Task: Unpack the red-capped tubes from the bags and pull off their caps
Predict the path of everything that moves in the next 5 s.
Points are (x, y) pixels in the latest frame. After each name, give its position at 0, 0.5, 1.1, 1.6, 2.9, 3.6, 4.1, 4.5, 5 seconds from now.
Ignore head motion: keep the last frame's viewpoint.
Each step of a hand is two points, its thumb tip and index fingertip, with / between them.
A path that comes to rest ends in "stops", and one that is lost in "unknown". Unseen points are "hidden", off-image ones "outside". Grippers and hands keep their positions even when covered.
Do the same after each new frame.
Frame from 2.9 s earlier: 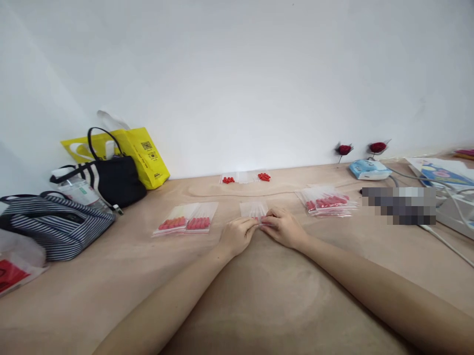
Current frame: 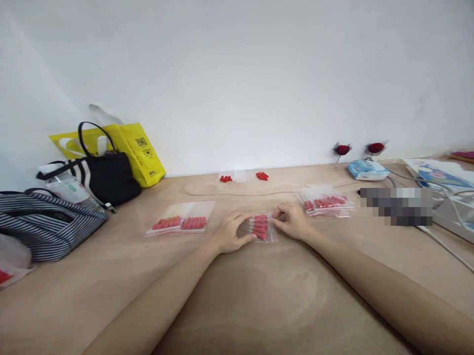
clear zip bag: (256, 228) (253, 226) (251, 227) (251, 226) (253, 224) (244, 221) stops
bunch of red-capped tubes: hidden hidden (260, 225) (261, 224) (270, 224) (284, 219) (280, 206) (282, 211) (277, 211)
left hand: (256, 238)/(255, 218) (253, 230)/(252, 221) (253, 230)/(253, 222) (250, 229)/(252, 222) (248, 230)/(249, 222) (239, 227)/(238, 219) (239, 225)/(240, 219) stops
right hand: (273, 218)/(277, 221) (264, 238)/(261, 227) (260, 237)/(263, 229) (262, 233)/(263, 226) (277, 229)/(270, 225) (289, 222)/(283, 220) (281, 211)/(277, 209) (280, 214)/(279, 210) (276, 217)/(275, 213)

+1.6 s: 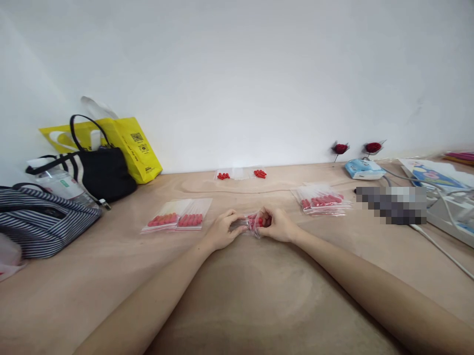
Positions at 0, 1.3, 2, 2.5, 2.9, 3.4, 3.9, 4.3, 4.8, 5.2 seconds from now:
clear zip bag: (247, 224) (249, 222) (241, 219) (240, 218) (241, 217) (242, 217) (242, 218) (246, 237) stops
bunch of red-capped tubes: (257, 222) (267, 222) (281, 217) (277, 205) (278, 209) (274, 209) stops
bunch of red-capped tubes: hidden hidden (238, 214) (239, 213) (239, 213) (241, 213) (241, 213) (248, 232) stops
left hand: (247, 227)/(249, 220) (244, 227)/(246, 220) (236, 224)/(235, 217) (236, 223)/(237, 217) (236, 224)/(237, 218) (238, 223)/(238, 218) (239, 224)/(240, 218) (238, 235)/(243, 227) stops
right hand: (258, 230)/(260, 223) (273, 227)/(266, 223) (285, 220)/(280, 219) (278, 209)/(274, 207) (276, 212)/(276, 208) (273, 215)/(272, 211) (268, 215)/(271, 214) (258, 236)/(255, 227) (257, 239)/(254, 225) (254, 240)/(256, 228)

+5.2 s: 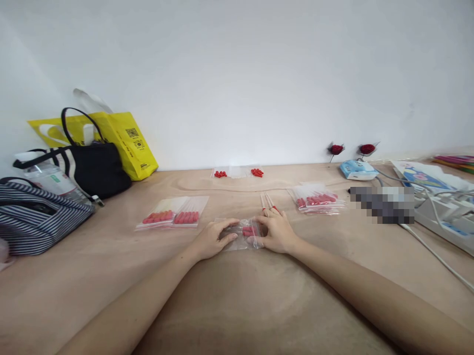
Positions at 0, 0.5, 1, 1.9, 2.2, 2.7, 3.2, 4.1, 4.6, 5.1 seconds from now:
clear zip bag: (241, 235) (243, 234) (243, 234) (231, 221) (235, 223) (218, 211) (192, 203) stops
clear zip bag: (159, 214) (159, 214) (159, 214) (159, 214) (159, 214) (159, 214) (159, 214) (191, 251) (225, 223) (225, 223)
bunch of red-capped tubes: (244, 232) (254, 233) (264, 236) (285, 202) (281, 206) stops
left hand: (235, 235)/(241, 224) (237, 234)/(241, 219) (239, 242)/(244, 224) (243, 235)/(250, 225) (224, 218)/(228, 215) (208, 206)/(206, 198) (186, 197)/(184, 192) (206, 246)/(192, 263) (247, 224)/(248, 229) (252, 226)/(248, 228)
right hand: (249, 238)/(252, 227) (258, 239)/(263, 234) (269, 242)/(270, 239) (282, 203)/(283, 204) (282, 205)/(282, 206) (283, 207)/(283, 210) (283, 207)/(283, 208) (273, 218)/(268, 217) (262, 227)/(258, 224) (257, 223)/(254, 224)

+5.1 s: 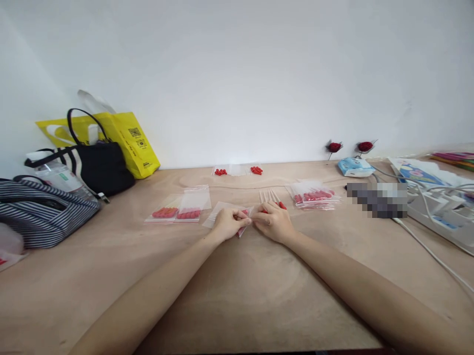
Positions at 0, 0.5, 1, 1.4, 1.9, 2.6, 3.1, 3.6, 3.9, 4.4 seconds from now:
clear zip bag: (224, 217) (226, 218) (227, 219) (225, 217) (226, 217) (225, 218) (226, 215) (235, 217) (234, 223) (231, 225)
left hand: (250, 221)/(247, 223) (246, 219)/(243, 223) (246, 225)/(246, 228) (244, 225)/(246, 228) (245, 226)/(247, 230) (245, 227)/(249, 228) (241, 226)/(247, 222) (236, 222)/(238, 222) (236, 232)/(238, 220) (238, 232)/(236, 221)
right hand: (255, 218)/(252, 219) (254, 222)/(254, 224) (255, 222)/(255, 226) (253, 228)/(252, 228) (251, 227)/(251, 230) (250, 226)/(252, 231) (249, 229)/(249, 235) (256, 229)/(256, 229) (249, 232)/(249, 227) (245, 243)/(246, 227)

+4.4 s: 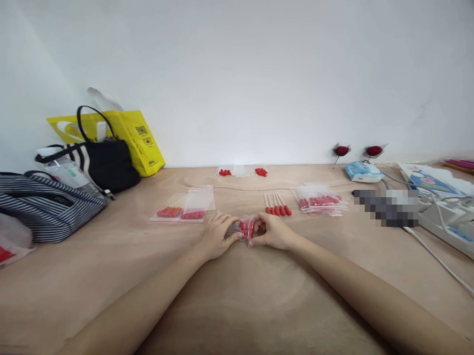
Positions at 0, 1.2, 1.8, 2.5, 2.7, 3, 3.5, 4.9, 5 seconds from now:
bunch of red-capped tubes: (245, 226) (269, 205) (263, 201) (261, 206) stops
bunch of red-capped tubes: hidden (236, 225) (237, 225) (237, 225) (239, 229) (238, 230) (239, 232) (256, 228) (258, 223)
right hand: (249, 246)/(250, 229) (276, 204)/(277, 201) (266, 205)/(260, 204) (262, 220)/(259, 218) (255, 230)/(253, 225) (249, 234)/(248, 226) (247, 241)/(246, 229) (263, 236)/(259, 227) (264, 231)/(261, 222)

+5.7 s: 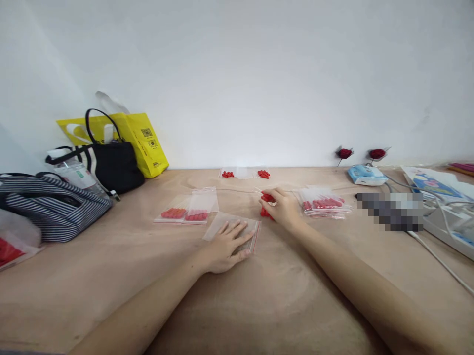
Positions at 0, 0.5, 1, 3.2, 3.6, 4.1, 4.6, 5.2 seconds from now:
clear zip bag: (233, 232) (230, 230) (228, 229) (200, 197) stops
clear zip bag: (175, 209) (175, 209) (175, 209) (161, 230) (204, 262) (245, 235) stops
bunch of red-capped tubes: (266, 198) (256, 206) stops
right hand: (263, 200)/(261, 194) (250, 214)/(252, 212) (254, 216)/(259, 212) (279, 226)/(276, 227) (279, 227)/(274, 227) (269, 236)/(265, 236) (273, 234)/(266, 235) (269, 234)/(266, 235)

